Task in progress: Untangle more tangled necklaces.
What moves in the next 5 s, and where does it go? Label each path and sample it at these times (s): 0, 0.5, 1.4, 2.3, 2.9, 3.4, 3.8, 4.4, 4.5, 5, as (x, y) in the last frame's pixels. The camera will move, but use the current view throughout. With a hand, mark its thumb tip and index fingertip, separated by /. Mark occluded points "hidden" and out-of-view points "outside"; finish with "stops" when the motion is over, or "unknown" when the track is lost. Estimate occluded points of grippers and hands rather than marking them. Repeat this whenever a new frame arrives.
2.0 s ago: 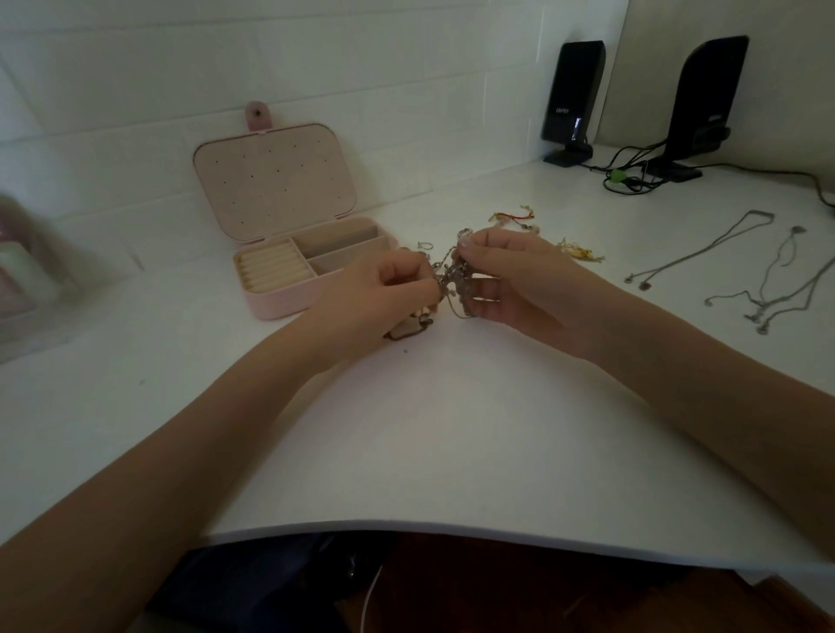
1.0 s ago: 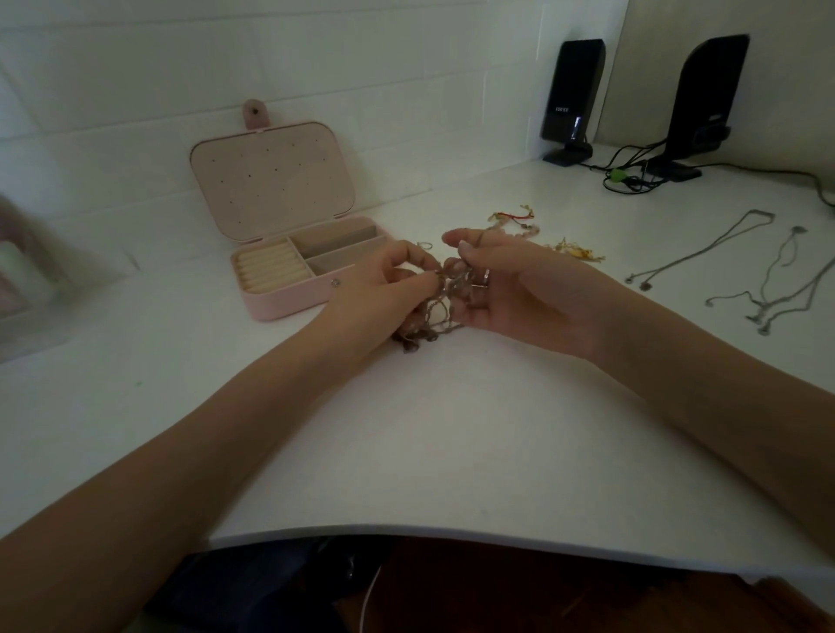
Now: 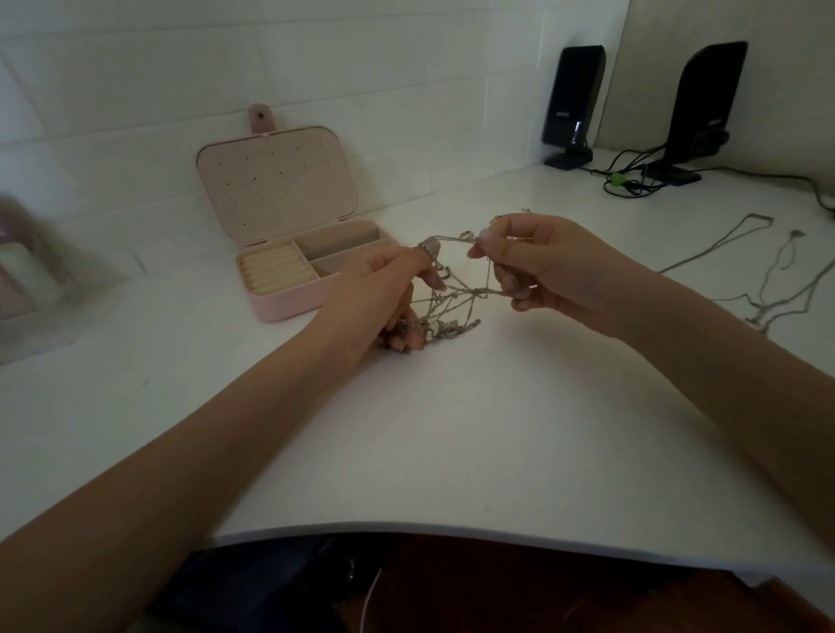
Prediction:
tangled bunch of silver necklaces: (437, 309) (438, 317) (444, 328) (433, 331) (439, 331) (432, 335) (430, 337) (422, 341) stops
left hand: (434, 243)/(438, 287) (444, 231)/(472, 289) (463, 278)/(449, 267) (440, 250)/(437, 254) (432, 252)/(408, 245) (454, 254)/(450, 264) (420, 233)/(435, 257) (424, 233)/(438, 252) (425, 232)/(436, 249) (455, 263)/(438, 277)
right hand: (473, 239)/(471, 259) (483, 232)/(478, 236) (475, 246)/(456, 214) (461, 275)/(452, 263) (461, 245)/(461, 255) (459, 254)/(459, 252) (461, 249)/(457, 262) (454, 282)/(457, 277) (451, 278)/(448, 279) (462, 254)/(463, 280)

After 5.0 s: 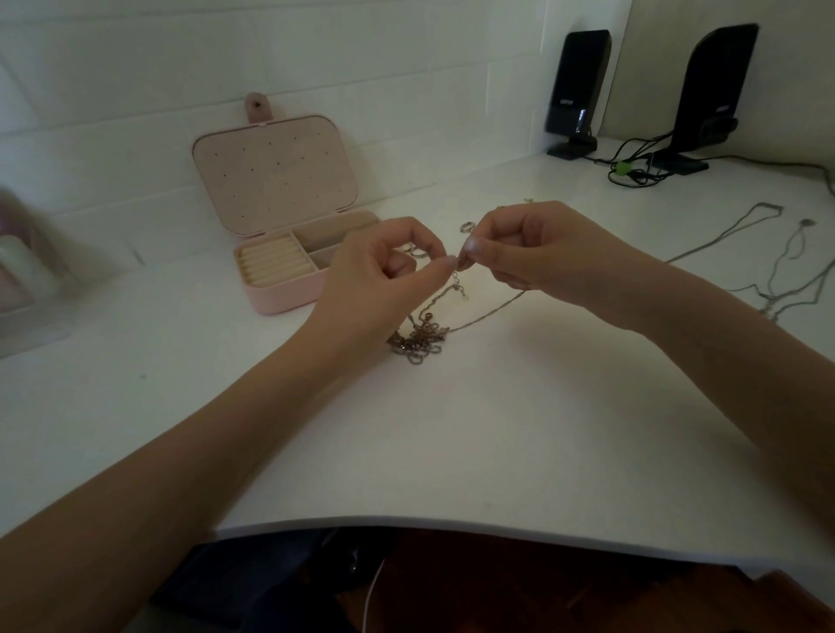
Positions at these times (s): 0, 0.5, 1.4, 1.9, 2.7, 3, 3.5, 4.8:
left hand: (455, 253)/(438, 268) (438, 238)/(437, 257) (485, 311)/(479, 310) (464, 299)/(453, 306) (427, 253)/(403, 279) (434, 232)/(441, 280) (428, 228)/(444, 262) (472, 273)/(484, 297)
right hand: (463, 245)/(464, 271) (463, 239)/(462, 273) (474, 213)/(460, 248) (478, 218)/(455, 236) (455, 287)/(452, 286) (466, 283)/(474, 289) (456, 301)/(457, 298) (486, 222)/(490, 233)

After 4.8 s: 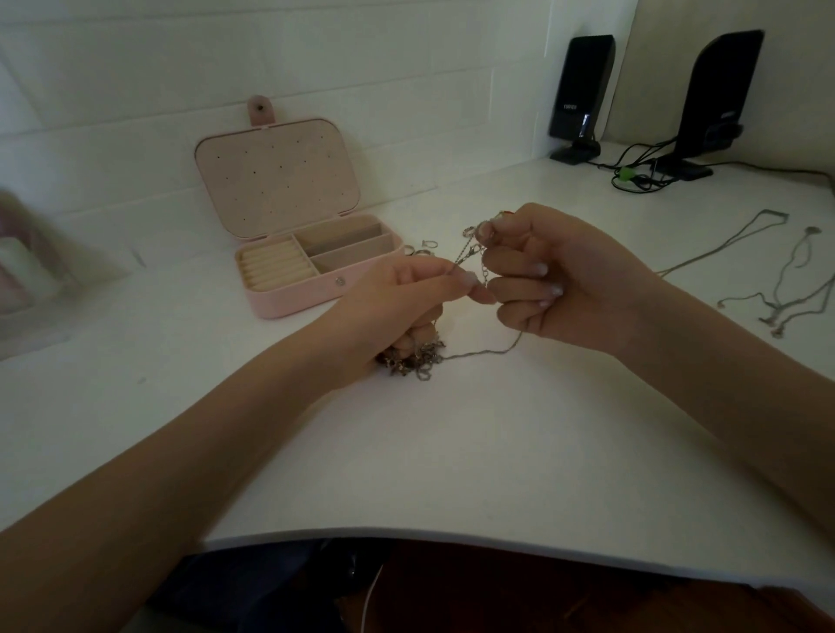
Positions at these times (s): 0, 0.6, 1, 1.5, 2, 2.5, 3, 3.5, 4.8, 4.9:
tangled bunch of silver necklaces: (421, 355) (429, 352) (434, 344) (427, 342) (426, 342) (421, 342) (414, 329) (422, 320) stops
left hand: (474, 280)/(487, 304) (472, 262)/(495, 308) (457, 256)/(480, 304) (444, 255)/(444, 282) (455, 253)/(453, 284) (438, 234)/(434, 258) (421, 227)/(422, 256) (411, 226)/(414, 250) (453, 276)/(451, 268) (447, 266)/(453, 262)
right hand: (490, 228)/(494, 240) (515, 185)/(490, 181) (500, 206)/(475, 171) (505, 196)/(480, 170) (508, 186)/(495, 181) (541, 207)/(558, 231) (486, 242)/(484, 267) (484, 248)/(498, 232) (451, 253)/(460, 270) (453, 253)/(468, 268)

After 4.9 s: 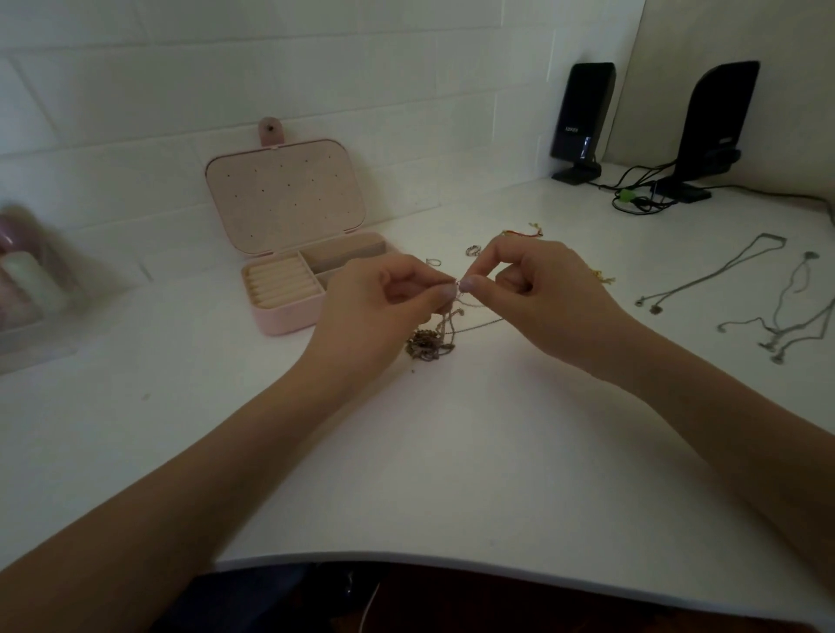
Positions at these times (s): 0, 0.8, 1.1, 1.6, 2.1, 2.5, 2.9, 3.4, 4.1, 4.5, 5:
tangled bunch of silver necklaces: (428, 341) (428, 340) (428, 342) (434, 344) (434, 343) (435, 344) (439, 346) (434, 345) (464, 355) (439, 347) (440, 346)
left hand: (451, 287)/(458, 284) (444, 283)/(458, 281) (439, 287)/(466, 282) (478, 292)/(479, 296) (470, 289)/(462, 294) (465, 289)/(459, 292) (471, 301)/(465, 295) (478, 298)/(474, 302) (501, 334)/(492, 334) (480, 303)/(468, 306) (487, 287)/(466, 296)
right hand: (458, 274)/(472, 290) (477, 266)/(482, 286) (483, 279)/(488, 290) (476, 274)/(488, 288) (476, 278)/(488, 293) (471, 277)/(466, 293) (477, 267)/(511, 282) (482, 243)/(522, 273) (455, 255)/(492, 281) (477, 252)/(511, 278) (472, 247)/(453, 264)

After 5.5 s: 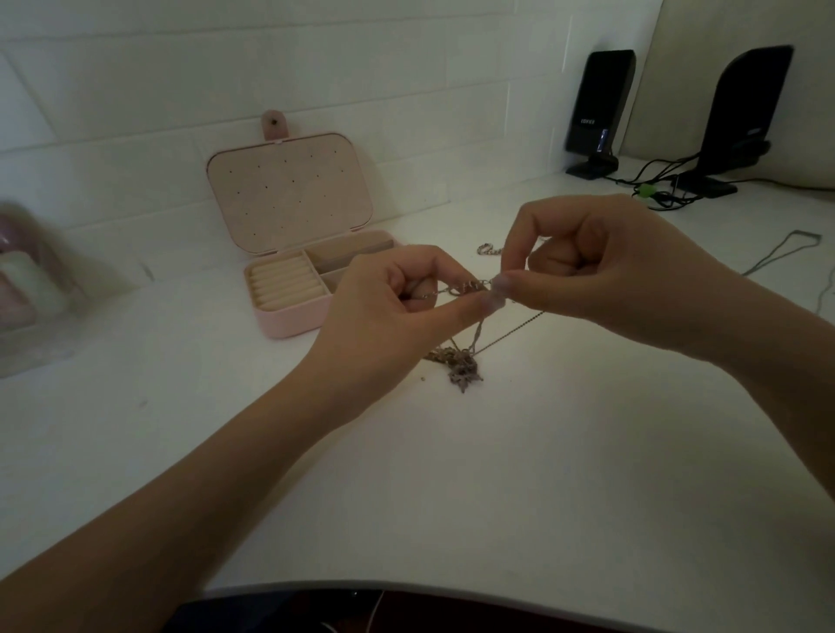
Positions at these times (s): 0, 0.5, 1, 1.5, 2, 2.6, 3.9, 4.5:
left hand: (499, 290)/(473, 303) (506, 287)/(492, 291) (504, 289)/(481, 287) (511, 291)/(479, 287) (495, 266)/(510, 291) (481, 273)/(482, 324) (478, 265)/(488, 301) (468, 262)/(454, 291)
right hand: (488, 283)/(507, 291) (483, 263)/(506, 287) (500, 275)/(537, 309) (513, 282)/(548, 305) (527, 260)/(573, 278) (509, 260)/(557, 295) (498, 293)/(505, 301) (482, 307)/(489, 303)

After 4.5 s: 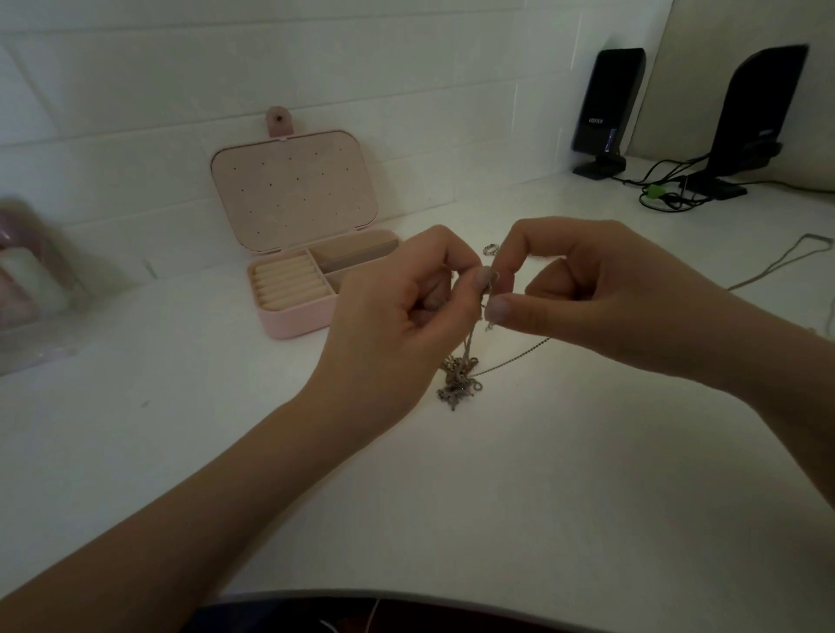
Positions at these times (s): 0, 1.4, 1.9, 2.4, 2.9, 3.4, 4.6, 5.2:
tangled bunch of silver necklaces: (458, 375) (456, 371) (454, 356) (448, 355) (457, 350) (456, 354) (443, 348) (448, 348)
left hand: (478, 265)/(462, 294) (474, 285)/(489, 315) (438, 269)/(470, 227) (463, 264)/(494, 200) (480, 299)/(503, 195) (475, 310)/(498, 199) (456, 244)/(485, 224) (457, 274)/(490, 284)
right hand: (494, 312)/(498, 307) (505, 295)/(500, 294) (494, 313)/(493, 326) (481, 299)/(467, 322) (484, 285)/(478, 290) (506, 250)/(517, 257) (482, 297)/(461, 302) (496, 264)/(495, 274)

